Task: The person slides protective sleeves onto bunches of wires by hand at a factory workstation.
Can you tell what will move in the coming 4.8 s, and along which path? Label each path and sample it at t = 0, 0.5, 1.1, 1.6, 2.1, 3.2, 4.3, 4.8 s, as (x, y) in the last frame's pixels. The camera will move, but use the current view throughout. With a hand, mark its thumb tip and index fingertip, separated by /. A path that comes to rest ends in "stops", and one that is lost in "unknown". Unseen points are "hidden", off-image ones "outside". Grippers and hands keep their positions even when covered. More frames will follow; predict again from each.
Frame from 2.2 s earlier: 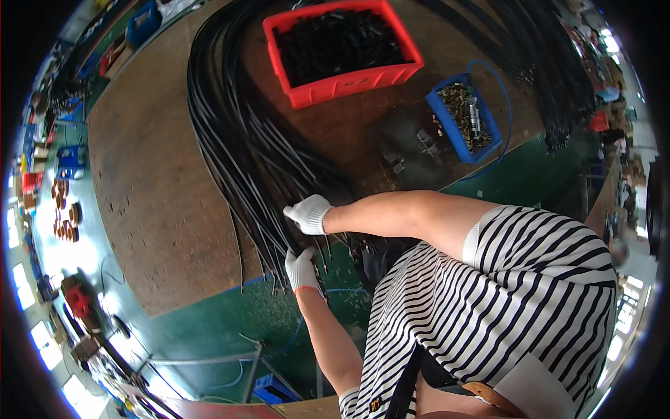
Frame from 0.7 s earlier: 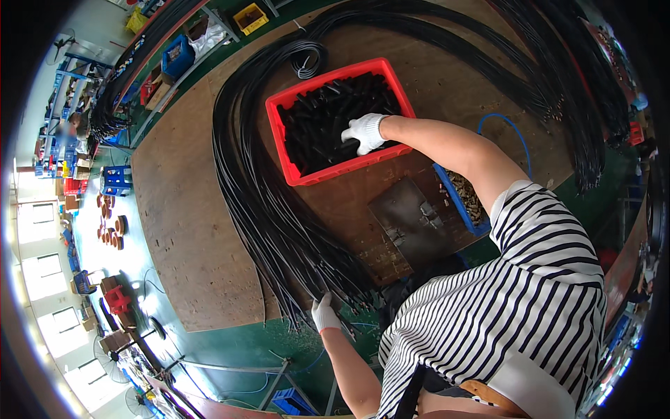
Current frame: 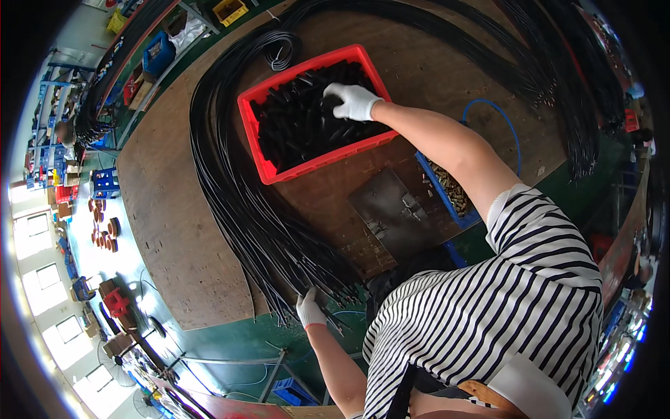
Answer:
bunch of black wires: (256, 222) (257, 222) (257, 221) (267, 228) (269, 240) (279, 248) (274, 246) (270, 261)
handful of black sleeves: (332, 103) (341, 98) (320, 114) (331, 176) (342, 282) (354, 297) (349, 303) (353, 306)
left hand: (310, 290)/(311, 286) (307, 289)/(310, 288) (297, 286)/(308, 290) (303, 290)/(308, 287) (307, 288)/(311, 283) (310, 286)/(312, 284) (302, 289)/(303, 284) (293, 296)/(295, 297)
right hand: (335, 112)/(325, 98) (348, 107)/(331, 93) (335, 116)/(321, 120) (331, 196)/(322, 176) (341, 294)/(333, 279) (353, 310)/(346, 293) (347, 315)/(340, 300) (353, 318)/(345, 303)

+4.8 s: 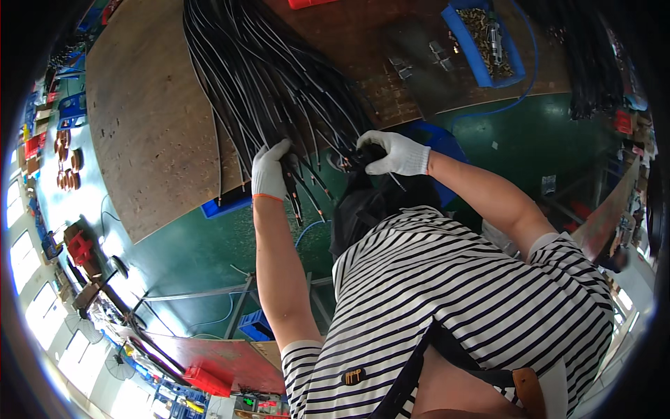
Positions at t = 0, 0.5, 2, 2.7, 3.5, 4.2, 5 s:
bunch of black wires: (262, 84) (270, 81) (261, 74) (262, 62) (280, 74) (278, 66) (267, 74)
handful of black sleeves: (370, 154) (385, 161) (318, 139) (311, 118) (408, 152) (408, 157) (292, 92)
left hand: (284, 139)/(287, 142) (287, 124)/(293, 122) (298, 133)/(306, 134) (296, 131)/(302, 127) (312, 119)/(316, 117) (313, 114)/(318, 118) (286, 142)/(295, 142)
right hand: (369, 172)/(358, 151) (384, 180)/(371, 159) (325, 150)/(310, 134) (302, 135)/(298, 114) (407, 169)/(395, 148) (408, 177)/(396, 152) (281, 109)/(286, 92)

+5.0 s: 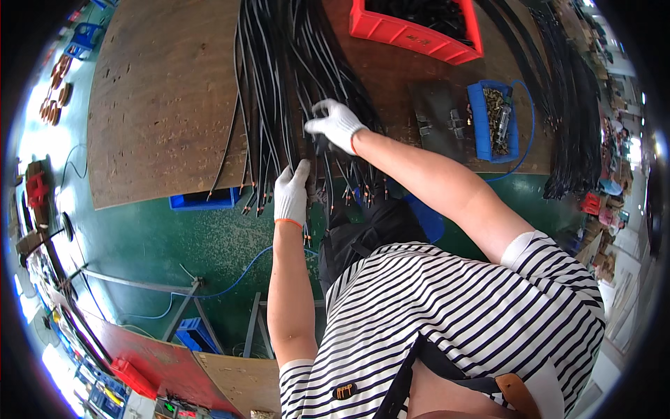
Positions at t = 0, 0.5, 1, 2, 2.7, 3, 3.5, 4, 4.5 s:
bunch of black wires: (306, 89) (297, 83) (302, 72) (321, 86) (329, 88) (324, 78) (313, 80) (297, 85) (309, 86)
handful of black sleeves: (319, 115) (338, 143) (327, 166) (404, 185) (424, 206) (418, 204) (379, 187) (323, 111) (353, 142)
left hand: (302, 162)/(309, 164) (309, 158)/(315, 160) (309, 158)/(319, 164) (332, 150)/(336, 155) (337, 143)/(341, 149) (337, 141)/(345, 150) (350, 156)/(348, 157) (310, 163)/(313, 176) (324, 157)/(331, 158)
right hand: (304, 128)/(312, 112) (324, 141)/(334, 136) (329, 178)/(325, 161) (397, 200)/(390, 183) (419, 221)/(411, 204) (413, 218)/(406, 201) (375, 198)/(367, 193) (314, 115)/(318, 115) (341, 145)/(338, 140)

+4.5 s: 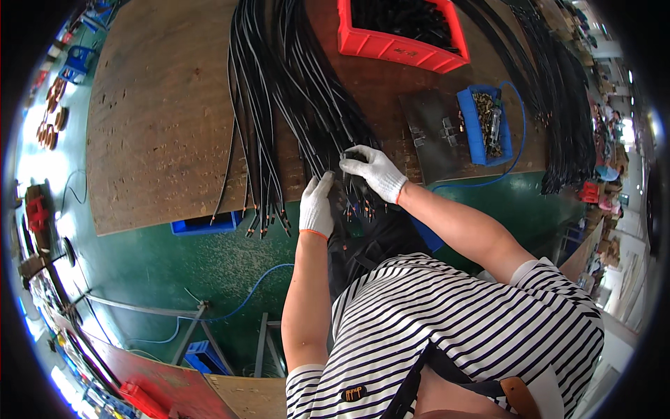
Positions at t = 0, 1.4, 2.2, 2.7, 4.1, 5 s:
bunch of black wires: (309, 105) (315, 112) (319, 115) (319, 114) (292, 108) (311, 113)
handful of black sleeves: (354, 158) (388, 206) (408, 226) (407, 230) (313, 149) (367, 196)
right hand: (343, 162)/(339, 156) (381, 218)/(374, 211) (402, 238)/(395, 229) (401, 239)/(393, 231) (306, 141)/(304, 137) (364, 192)/(353, 183)

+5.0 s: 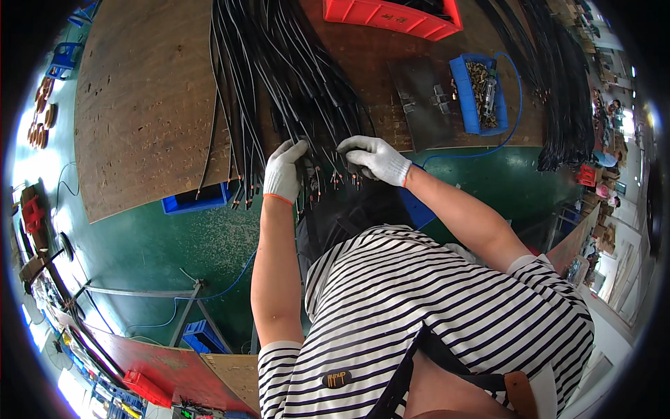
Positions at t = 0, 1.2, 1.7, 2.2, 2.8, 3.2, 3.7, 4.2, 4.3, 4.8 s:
bunch of black wires: (293, 79) (296, 72) (279, 71) (295, 74) (294, 70) (299, 79) (295, 70) stops
bunch of black wires: (239, 94) (239, 94) (239, 94) (239, 94) (239, 94) (239, 94) (239, 94) (234, 79) (241, 77) (242, 61)
handful of black sleeves: (353, 161) (331, 149) (297, 107) (361, 156) (367, 164) (331, 131) hidden hidden hidden hidden
left hand: (301, 140)/(307, 139) (319, 132)/(323, 134) (277, 146)/(291, 145) (295, 123)/(305, 122) (317, 119)/(323, 120) (327, 142)/(327, 141) (278, 144)/(250, 141) (250, 120)/(202, 129) (261, 124)/(215, 128) (264, 130)/(243, 131)
right hand: (349, 157)/(338, 148) (322, 147)/(320, 148) (291, 98)/(294, 108) (358, 166)/(351, 149) (360, 176)/(354, 161) (323, 142)/(324, 131) (309, 98)/(313, 88) (391, 139)/(391, 134) (396, 139)/(397, 136) (385, 142)/(384, 138)

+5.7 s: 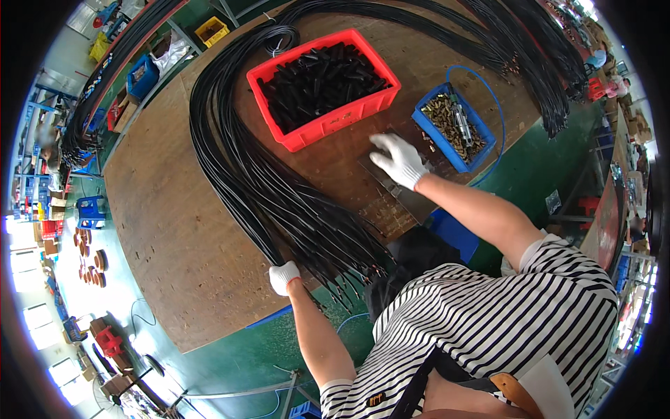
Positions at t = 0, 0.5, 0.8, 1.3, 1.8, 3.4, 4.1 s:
bunch of black wires: (230, 199) (227, 194) (226, 193) (226, 191) (227, 193) (228, 196) (242, 209)
handful of black sleeves: hidden hidden (328, 104) (319, 102) (315, 64) (291, 96) (295, 108)
right hand: (372, 157)/(374, 141) (322, 120)/(320, 116) (328, 109)/(321, 106) (325, 111)/(317, 99) (319, 70)/(310, 61) (296, 99)/(295, 91) (303, 106)/(300, 107)

